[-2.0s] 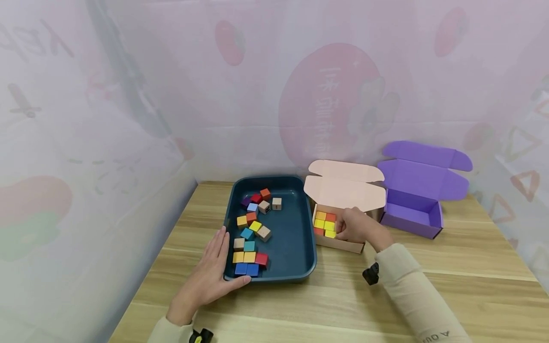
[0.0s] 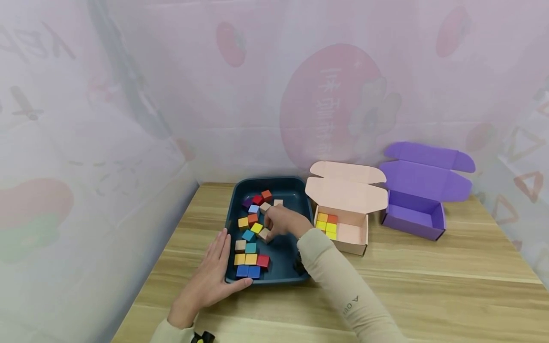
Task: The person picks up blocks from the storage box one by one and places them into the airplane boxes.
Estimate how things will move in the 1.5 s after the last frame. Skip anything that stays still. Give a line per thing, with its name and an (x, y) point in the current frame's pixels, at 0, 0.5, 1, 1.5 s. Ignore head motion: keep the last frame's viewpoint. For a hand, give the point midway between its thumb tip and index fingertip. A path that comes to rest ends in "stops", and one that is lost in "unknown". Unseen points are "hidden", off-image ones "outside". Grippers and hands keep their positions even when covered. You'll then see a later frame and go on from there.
plain wooden block: (266, 234) (265, 236) (273, 230) (303, 217)
right hand: (257, 233) (256, 236) (266, 231) (296, 220)

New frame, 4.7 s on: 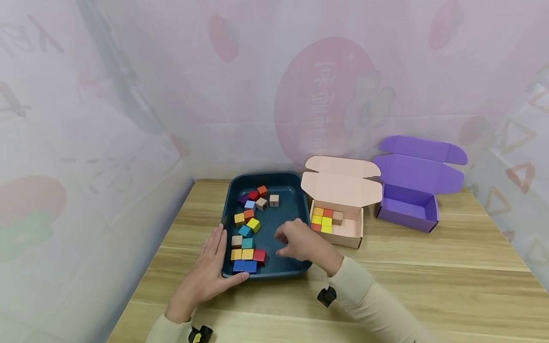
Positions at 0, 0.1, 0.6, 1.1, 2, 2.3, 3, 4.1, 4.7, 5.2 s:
red block: (259, 255) (259, 255) (259, 255) (267, 248) (330, 219) (337, 221) (337, 225) hidden (337, 224) (337, 224)
right hand: (268, 246) (264, 250) (255, 259) (262, 248) (324, 221) (332, 222) (333, 227) (296, 225) (257, 259) (248, 267)

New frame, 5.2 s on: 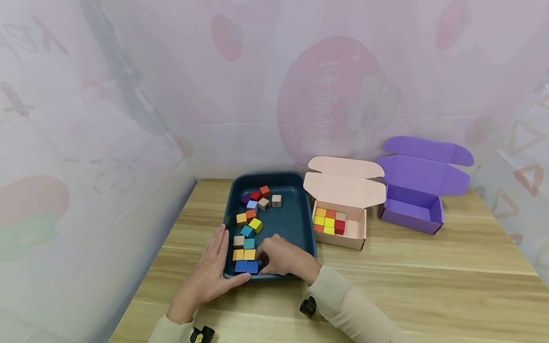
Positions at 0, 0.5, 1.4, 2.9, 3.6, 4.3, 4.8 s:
blue block: (253, 267) (252, 267) (299, 234) (341, 230) stops
right hand: (250, 268) (249, 269) (296, 236) (337, 232) (339, 234) (338, 234) (314, 221)

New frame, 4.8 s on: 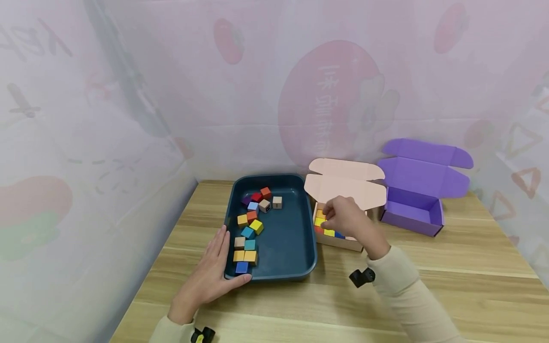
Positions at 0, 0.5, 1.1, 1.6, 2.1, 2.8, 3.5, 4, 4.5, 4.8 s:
light orange block: (250, 256) (250, 256) (250, 256) (250, 256) (267, 247) (321, 226) (352, 216) stops
right hand: (315, 222) (272, 240) (249, 258) (246, 259) (262, 248) (316, 227) (346, 218) stops

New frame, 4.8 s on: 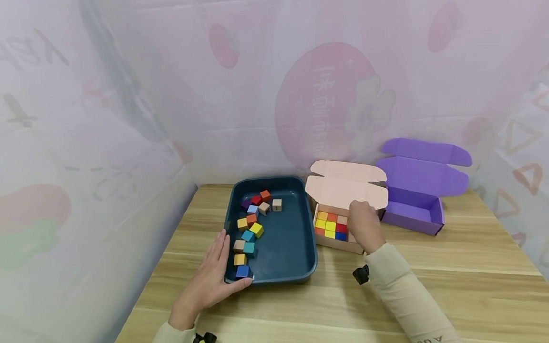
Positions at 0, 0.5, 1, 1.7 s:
right hand: (346, 220) (345, 219) (348, 222) (286, 209)

